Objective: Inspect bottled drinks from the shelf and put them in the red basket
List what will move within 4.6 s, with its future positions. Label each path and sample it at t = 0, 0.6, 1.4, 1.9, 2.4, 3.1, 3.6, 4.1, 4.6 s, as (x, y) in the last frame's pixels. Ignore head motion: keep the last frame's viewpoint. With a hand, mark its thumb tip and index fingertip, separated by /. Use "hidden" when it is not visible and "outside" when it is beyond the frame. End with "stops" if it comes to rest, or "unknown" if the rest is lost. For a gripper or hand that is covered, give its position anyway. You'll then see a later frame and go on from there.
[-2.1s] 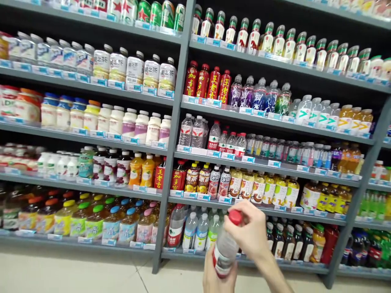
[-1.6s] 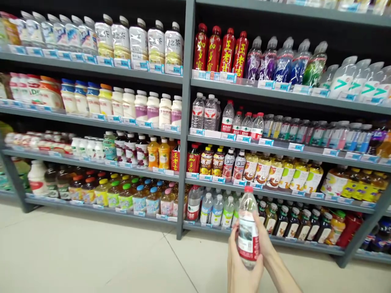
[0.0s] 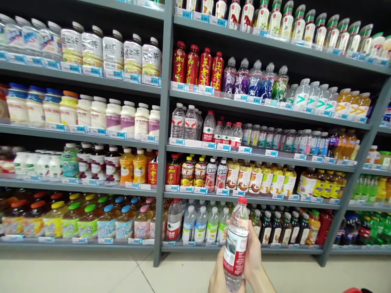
clear water bottle with red cap and red-white label: (236, 243) (236, 243) (238, 245) (244, 237) (246, 244) (243, 250) (248, 248) (244, 252) (246, 253)
left hand: (237, 281)/(224, 246) (237, 281)/(226, 245) (237, 277)/(227, 244) (242, 271)/(231, 243) (247, 280)/(247, 272) (226, 268)/outside (233, 269)/(252, 281) (255, 289)/(241, 267) (251, 290)/(251, 270)
right hand: (247, 220)/(234, 219) (247, 220)/(234, 218) (248, 219)/(236, 218) (257, 217)/(243, 215) (255, 218)/(244, 209) (251, 223)/(246, 213) (254, 219)/(247, 215) (239, 225)/(244, 214) (250, 222)/(245, 215)

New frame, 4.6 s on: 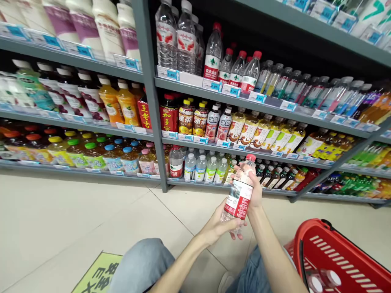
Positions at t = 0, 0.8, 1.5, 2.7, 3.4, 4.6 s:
left hand: (242, 220)/(241, 205) (243, 215)/(241, 209) (242, 218)/(233, 200) (243, 224)/(237, 209) (246, 232)/(243, 211) (240, 224)/(232, 212)
right hand: (249, 171)/(243, 165) (247, 170)/(241, 165) (235, 172)/(237, 170) (232, 177)/(236, 172) (242, 177)/(240, 168) (230, 177)/(234, 172)

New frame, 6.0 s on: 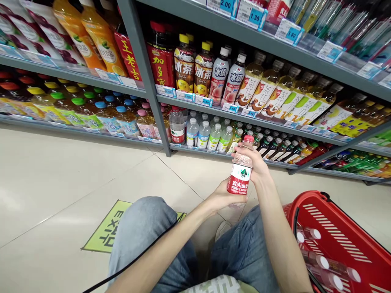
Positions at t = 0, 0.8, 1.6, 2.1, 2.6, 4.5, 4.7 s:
left hand: (251, 200)/(244, 189) (251, 200)/(244, 190) (252, 200)/(244, 190) (246, 195)/(236, 183) (236, 192)/(230, 178) (235, 194)/(231, 178) (241, 198)/(235, 178)

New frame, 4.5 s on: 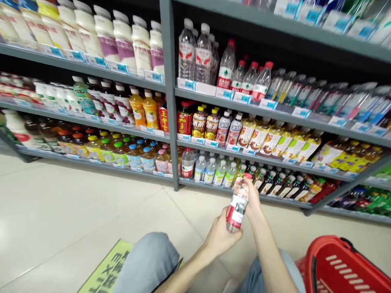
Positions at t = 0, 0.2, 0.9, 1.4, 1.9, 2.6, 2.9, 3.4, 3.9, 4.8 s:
clear water bottle with red cap and red-white label: (239, 204) (244, 204) (244, 204) (244, 202) (248, 207) (246, 209) (248, 208) stops
left hand: (240, 230)/(237, 213) (247, 235)/(241, 214) (247, 234)/(241, 213) (245, 231)/(237, 206) (252, 243)/(251, 223) (257, 248)/(252, 231) (257, 253)/(251, 225) (253, 242)/(246, 222) (253, 243)/(248, 220) (253, 250)/(252, 224)

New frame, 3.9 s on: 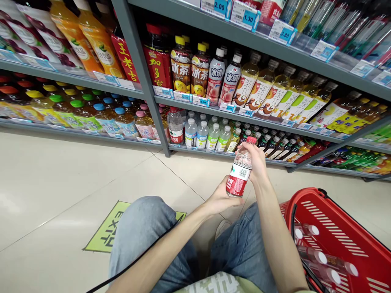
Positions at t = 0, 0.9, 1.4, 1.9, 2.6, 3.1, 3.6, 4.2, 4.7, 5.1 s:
left hand: (244, 202)/(240, 182) (246, 210)/(245, 186) (245, 207)/(238, 189) (243, 205)/(236, 189) stops
right hand: (242, 142)/(242, 146) (253, 142)/(249, 143) (237, 149)/(237, 151) (240, 151)/(242, 151) (240, 149)/(241, 150) stops

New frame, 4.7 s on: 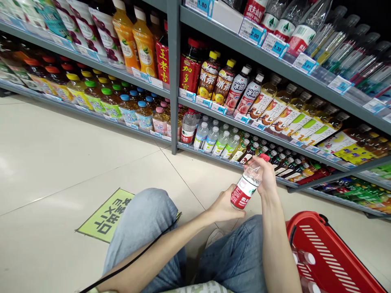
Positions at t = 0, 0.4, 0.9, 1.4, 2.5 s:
clear water bottle with red cap and red-white label: (248, 183) (248, 183) (260, 192) (250, 186) (258, 178)
left hand: (245, 214)/(240, 198) (245, 214)/(241, 197) (250, 236)/(258, 212) (255, 223)/(250, 202) (247, 204)/(243, 183)
right hand: (252, 157)/(254, 160) (253, 157)/(253, 160) (279, 161)/(272, 166) (255, 160)/(254, 162) (273, 157)/(273, 160)

